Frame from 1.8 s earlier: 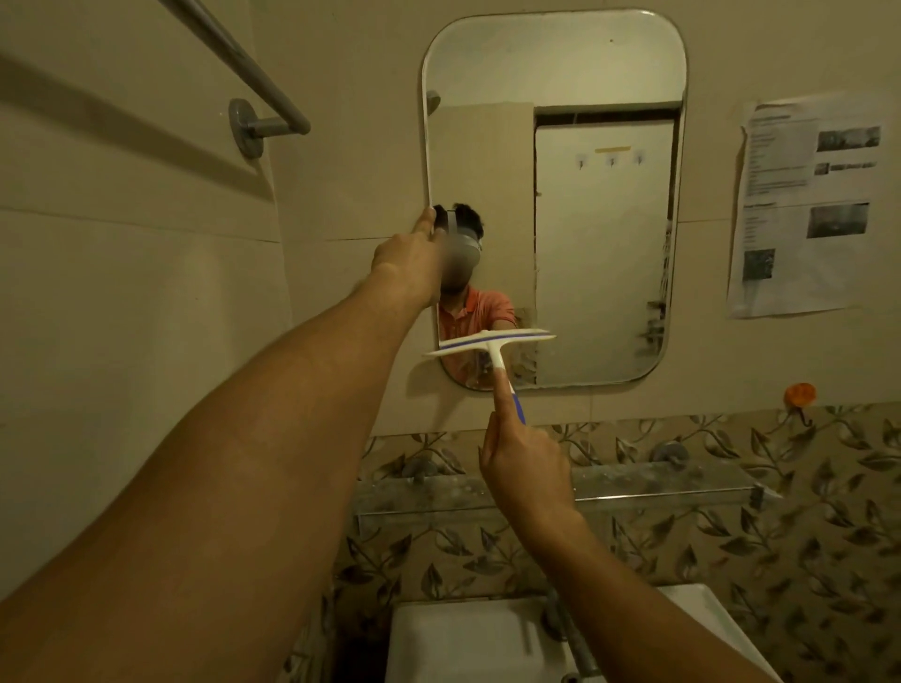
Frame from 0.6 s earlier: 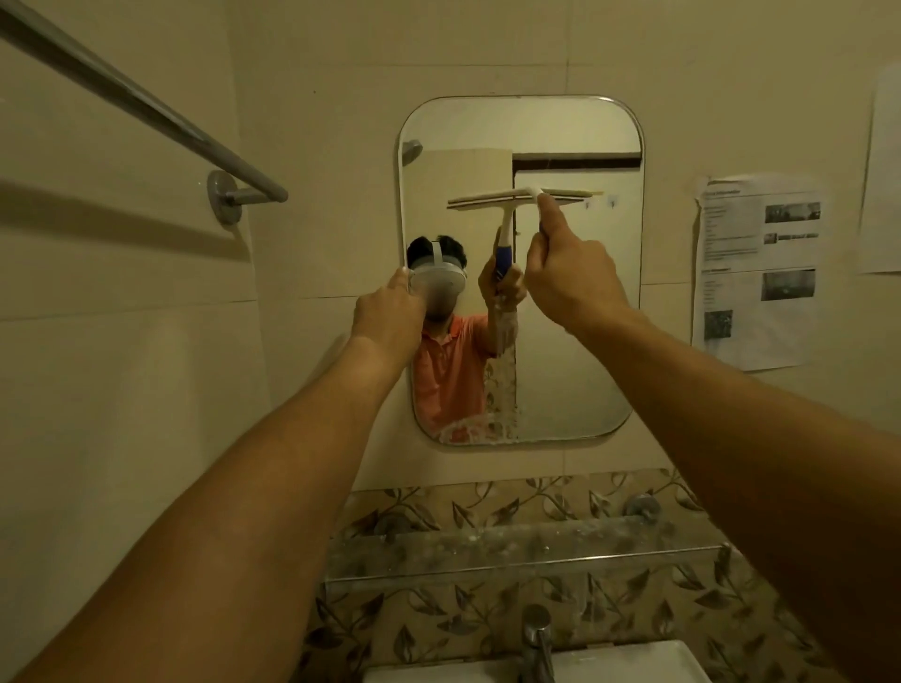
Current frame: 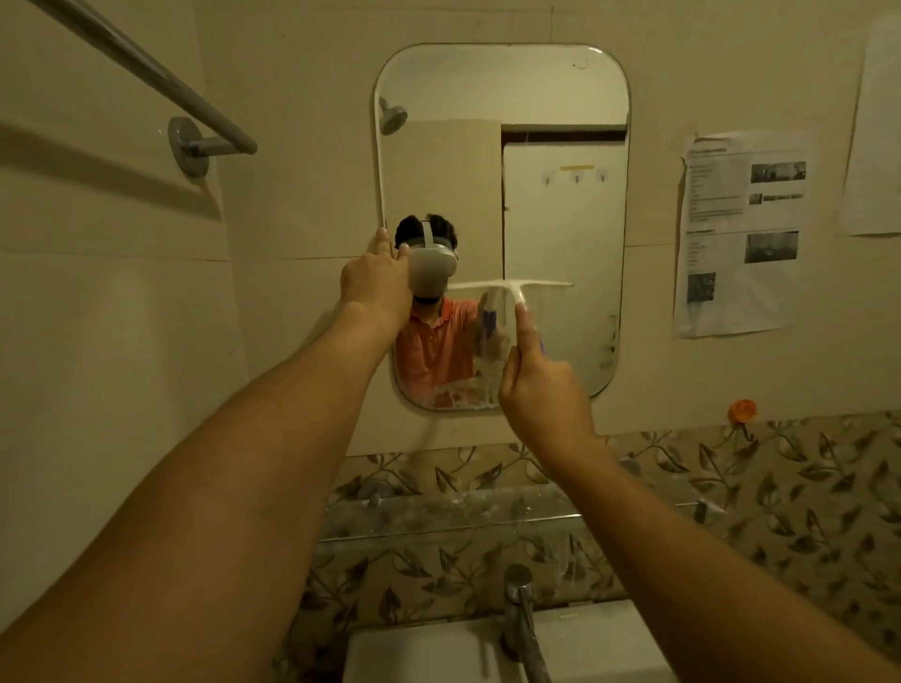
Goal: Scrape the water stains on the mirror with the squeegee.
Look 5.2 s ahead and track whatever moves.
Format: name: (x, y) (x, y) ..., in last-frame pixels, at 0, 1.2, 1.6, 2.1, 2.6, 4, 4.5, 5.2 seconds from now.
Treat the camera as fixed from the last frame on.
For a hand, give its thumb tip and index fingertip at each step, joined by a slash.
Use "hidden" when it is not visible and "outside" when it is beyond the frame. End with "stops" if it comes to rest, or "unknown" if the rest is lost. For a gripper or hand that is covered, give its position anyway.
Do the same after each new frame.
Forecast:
white and blue squeegee: (518, 299) (593, 166) (597, 244) (587, 378) (636, 264) (601, 358) (573, 394) (448, 394)
left hand: (402, 281)/(401, 231) (406, 302)/(400, 237) (413, 298)/(402, 241) (416, 294)/(400, 247) (418, 300)/(400, 245) (415, 298)/(402, 249) (416, 298)/(400, 248) (407, 294)/(399, 245)
right hand: (508, 353)/(531, 294) (587, 195)/(601, 144) (592, 285)/(609, 232) (586, 433)/(603, 378) (630, 306)/(643, 255) (588, 404)/(618, 360) (553, 439)/(584, 396) (495, 451)/(461, 388)

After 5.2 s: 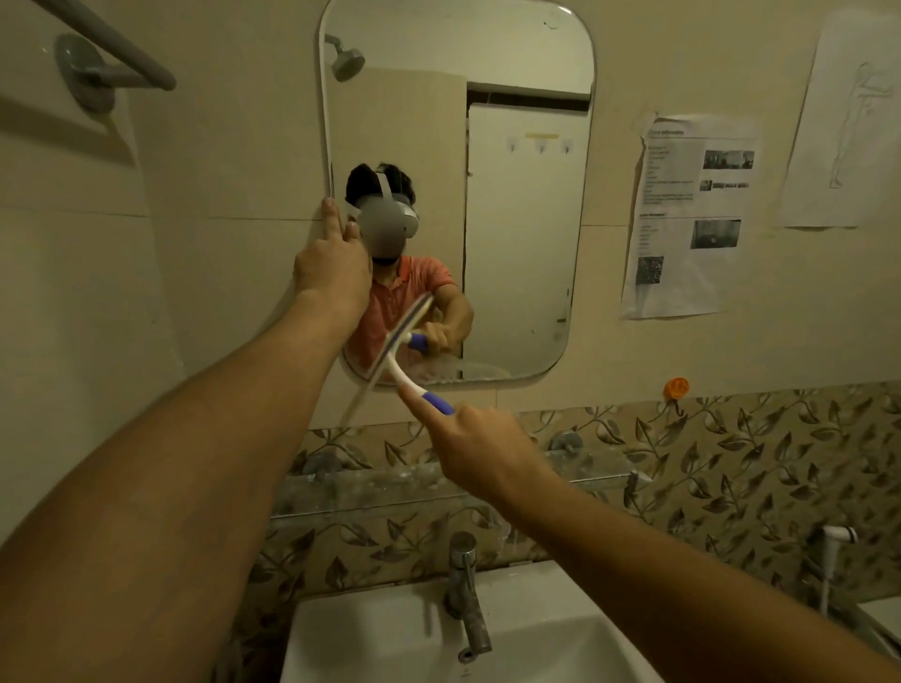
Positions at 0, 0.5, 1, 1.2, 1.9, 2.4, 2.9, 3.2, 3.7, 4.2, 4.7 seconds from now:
white and blue squeegee: (396, 372) (361, 360) (424, 375) (453, 383) (507, 396) (558, 411) (583, 146) (584, 9) (577, 5) (576, 172) (569, 280)
left hand: (356, 263)/(347, 209) (343, 269)/(339, 210) (340, 281)/(341, 237) (341, 288)/(343, 245) (346, 293)/(343, 249) (354, 287)/(345, 226) (383, 282)/(352, 224) (382, 280)/(358, 228) (374, 270)/(359, 238) (381, 284)/(361, 241) (384, 282)/(361, 246)
right hand: (442, 428)/(409, 366) (423, 409)/(371, 355) (488, 429)/(446, 376) (514, 440)/(475, 390) (564, 463)/(533, 413) (596, 467)/(582, 411) (577, 203)/(598, 143) (576, 62)/outside (571, 52)/outside (565, 225)/(592, 166) (564, 327)/(584, 271)

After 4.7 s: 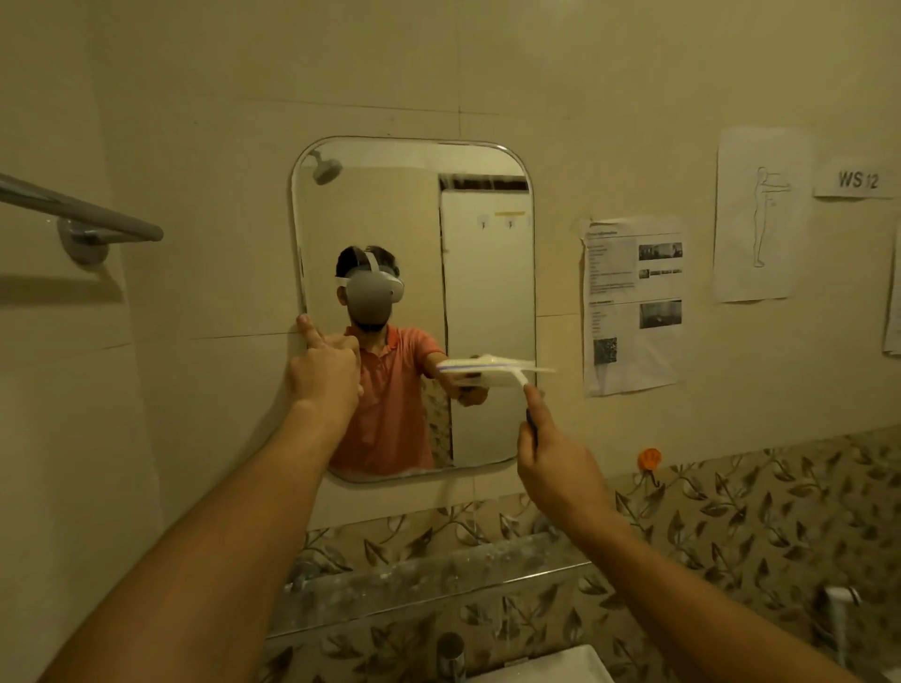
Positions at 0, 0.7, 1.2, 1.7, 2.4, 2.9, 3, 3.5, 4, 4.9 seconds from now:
white and blue squeegee: (522, 379) (459, 152) (459, 326) (465, 352) (403, 182) (404, 358) (408, 394) (390, 260) (349, 166) (360, 439)
left hand: (355, 385)/(332, 352) (336, 376)/(330, 350) (353, 384)/(335, 342) (332, 380)/(321, 336) (327, 372)/(320, 336) (337, 397)/(304, 332) (336, 407)/(298, 343) (316, 404)/(300, 344) (318, 407)/(301, 345) (269, 371)/(295, 310)
right hand: (522, 423)/(535, 370) (455, 195)/(469, 135) (445, 380)/(469, 321) (459, 401)/(477, 346) (400, 238)/(410, 164) (398, 427)/(413, 357) (408, 467)/(417, 397) (385, 304)/(402, 247) (353, 234)/(359, 155) (367, 527)/(371, 451)

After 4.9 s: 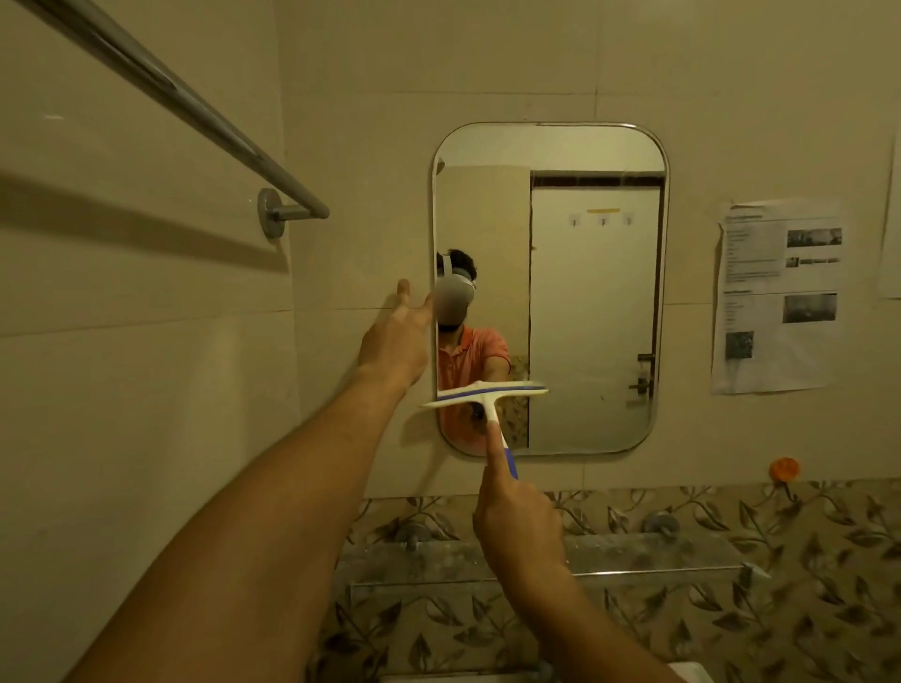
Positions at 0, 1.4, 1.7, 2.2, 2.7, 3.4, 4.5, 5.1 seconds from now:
white and blue squeegee: (490, 408) (569, 352) (559, 411) (653, 137) (652, 214) (641, 402) (659, 378) (624, 432)
left hand: (405, 340)/(431, 285) (444, 309)/(450, 249) (443, 305)/(452, 251) (445, 304)/(455, 246) (442, 307)/(454, 247) (434, 312)/(454, 253) (442, 313)/(449, 254) (440, 323)/(448, 258)
right hand: (491, 494)/(504, 419) (559, 415)/(581, 348) (561, 478)/(579, 416) (651, 163)/(656, 118) (644, 247)/(659, 197) (640, 452)/(659, 398) (641, 422)/(672, 384) (607, 478)/(640, 439)

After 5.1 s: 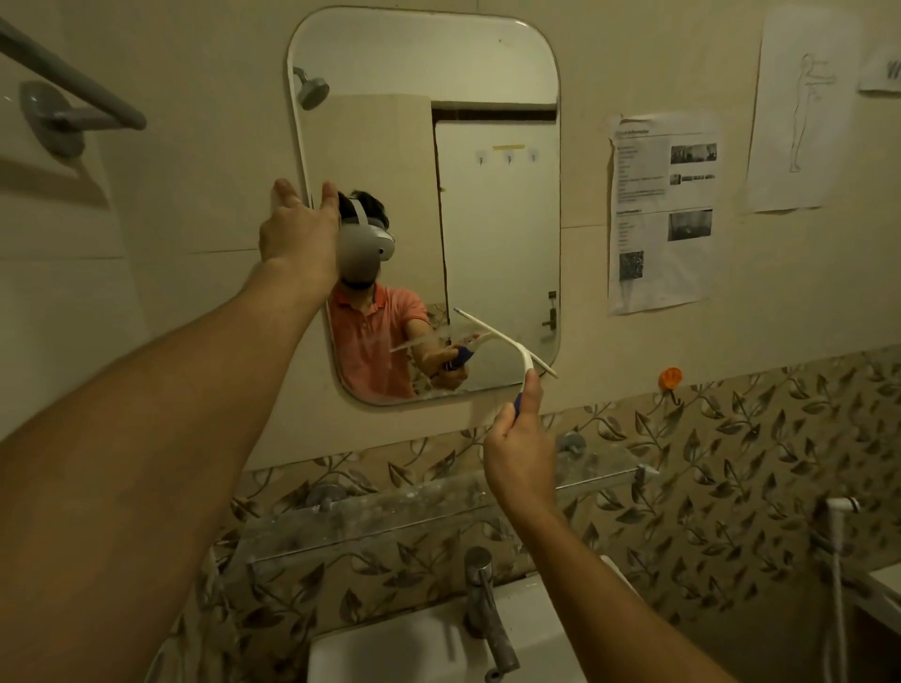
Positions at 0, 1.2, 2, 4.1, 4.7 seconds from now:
white and blue squeegee: (527, 359) (448, 357) (471, 341) (412, 397) (522, 401)
right hand: (513, 407)/(542, 364) (520, 419)/(477, 361) (539, 410)/(499, 346) (483, 425)/(435, 393) (592, 444)/(557, 408)

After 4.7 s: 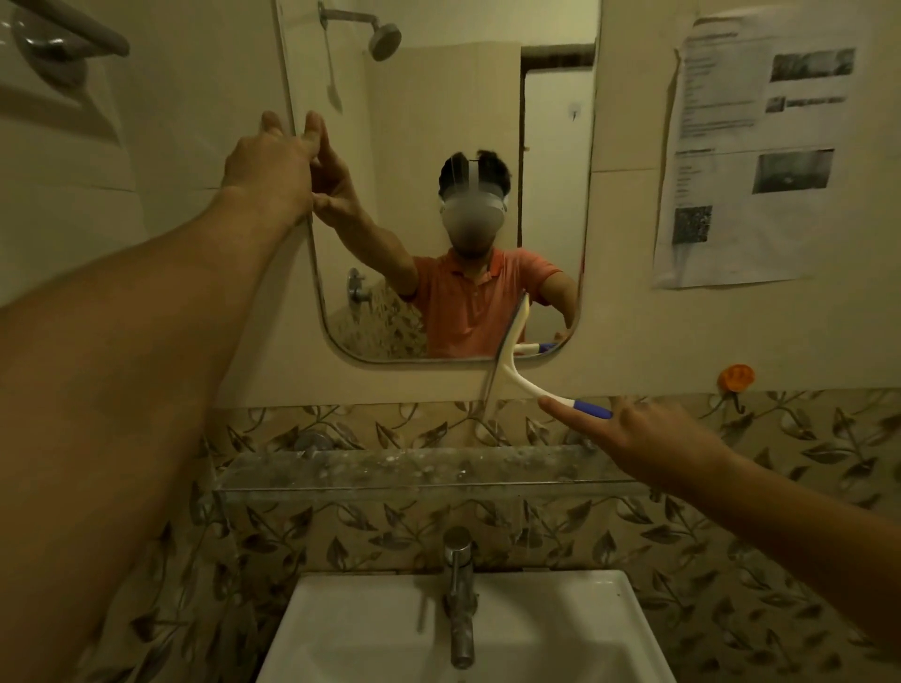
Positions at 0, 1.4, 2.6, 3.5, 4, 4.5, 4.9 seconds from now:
white and blue squeegee: (517, 377) (451, 58) (488, 209) (499, 62) (495, 304) (472, 188) outside
left hand: (311, 198)/(307, 110) (303, 186)/(310, 108) (308, 177)/(315, 113) (303, 178)/(313, 111) (313, 194)/(314, 117) (305, 176)/(312, 110) (311, 183)/(307, 104)
right hand: (601, 441)/(550, 390) (452, 142)/(474, 53) (475, 291)/(500, 219) (494, 141)/(515, 46) (488, 371)/(510, 303) (460, 263)/(485, 187) outside

